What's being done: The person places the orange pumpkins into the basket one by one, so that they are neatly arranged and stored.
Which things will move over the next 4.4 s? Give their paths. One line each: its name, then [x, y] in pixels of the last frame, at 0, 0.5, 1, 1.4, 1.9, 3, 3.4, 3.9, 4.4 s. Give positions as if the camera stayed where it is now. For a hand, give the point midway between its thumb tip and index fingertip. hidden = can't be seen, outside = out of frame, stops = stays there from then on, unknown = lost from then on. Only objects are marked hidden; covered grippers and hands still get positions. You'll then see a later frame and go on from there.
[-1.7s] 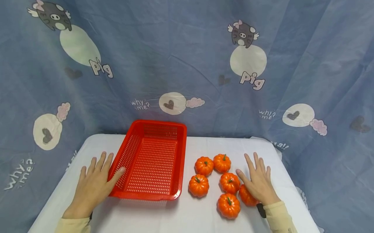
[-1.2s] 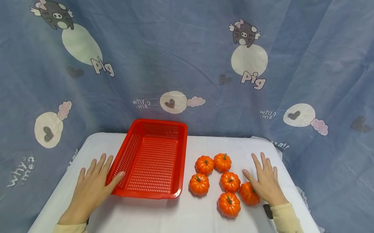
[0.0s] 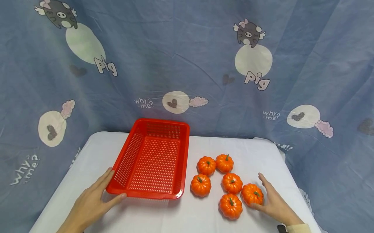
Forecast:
small orange pumpkin: [252, 195] [253, 194] [253, 192] [254, 185] [251, 177] [227, 164] [219, 162] [203, 163] [185, 166]
right hand: [247, 187] [244, 192] [245, 190] [246, 184] [243, 176] [220, 163] [211, 161] [196, 162] [179, 166]

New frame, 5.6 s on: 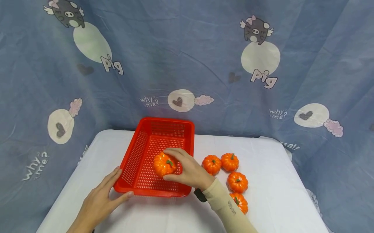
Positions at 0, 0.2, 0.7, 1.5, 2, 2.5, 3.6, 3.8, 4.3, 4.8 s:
small orange pumpkin: [165, 164] [162, 162] [151, 159] [139, 163] [137, 169] [138, 172] [142, 178] stops
right hand: [158, 164] [155, 162] [144, 158] [132, 163] [130, 168] [130, 173] [135, 177] [135, 177] [137, 172] [136, 167]

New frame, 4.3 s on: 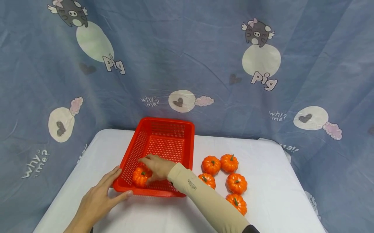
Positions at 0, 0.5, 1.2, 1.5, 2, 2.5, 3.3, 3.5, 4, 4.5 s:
right hand: [137, 171] [136, 166] [146, 163] [154, 163] [162, 168] [176, 171] [204, 179] [211, 182] [223, 187] [228, 196]

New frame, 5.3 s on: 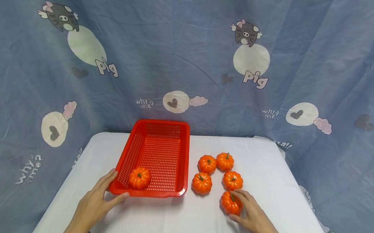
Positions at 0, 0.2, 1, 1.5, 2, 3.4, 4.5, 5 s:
small orange pumpkin: [231, 203] [232, 202] [230, 202] [229, 201] [224, 197] [203, 182] [192, 173] [184, 169]
right hand: [222, 203] [223, 204] [222, 204] [222, 202] [220, 199] [204, 183] [192, 172] [184, 169]

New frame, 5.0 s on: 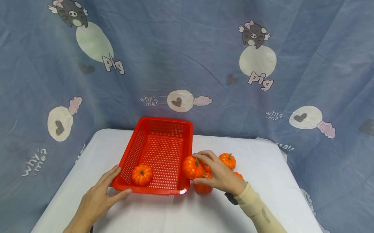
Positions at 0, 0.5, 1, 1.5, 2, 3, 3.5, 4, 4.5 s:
small orange pumpkin: [193, 168] [190, 164] [183, 163] [176, 167] [173, 173] [168, 178] stops
right hand: [188, 168] [185, 163] [176, 164] [171, 167] [167, 173] [163, 178] [162, 179] [161, 176] [161, 172]

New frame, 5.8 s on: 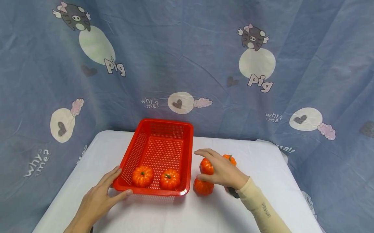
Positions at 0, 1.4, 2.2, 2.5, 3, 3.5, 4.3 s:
right hand: [190, 164] [222, 176] [227, 181] [227, 182] [227, 182] [230, 180] [231, 174]

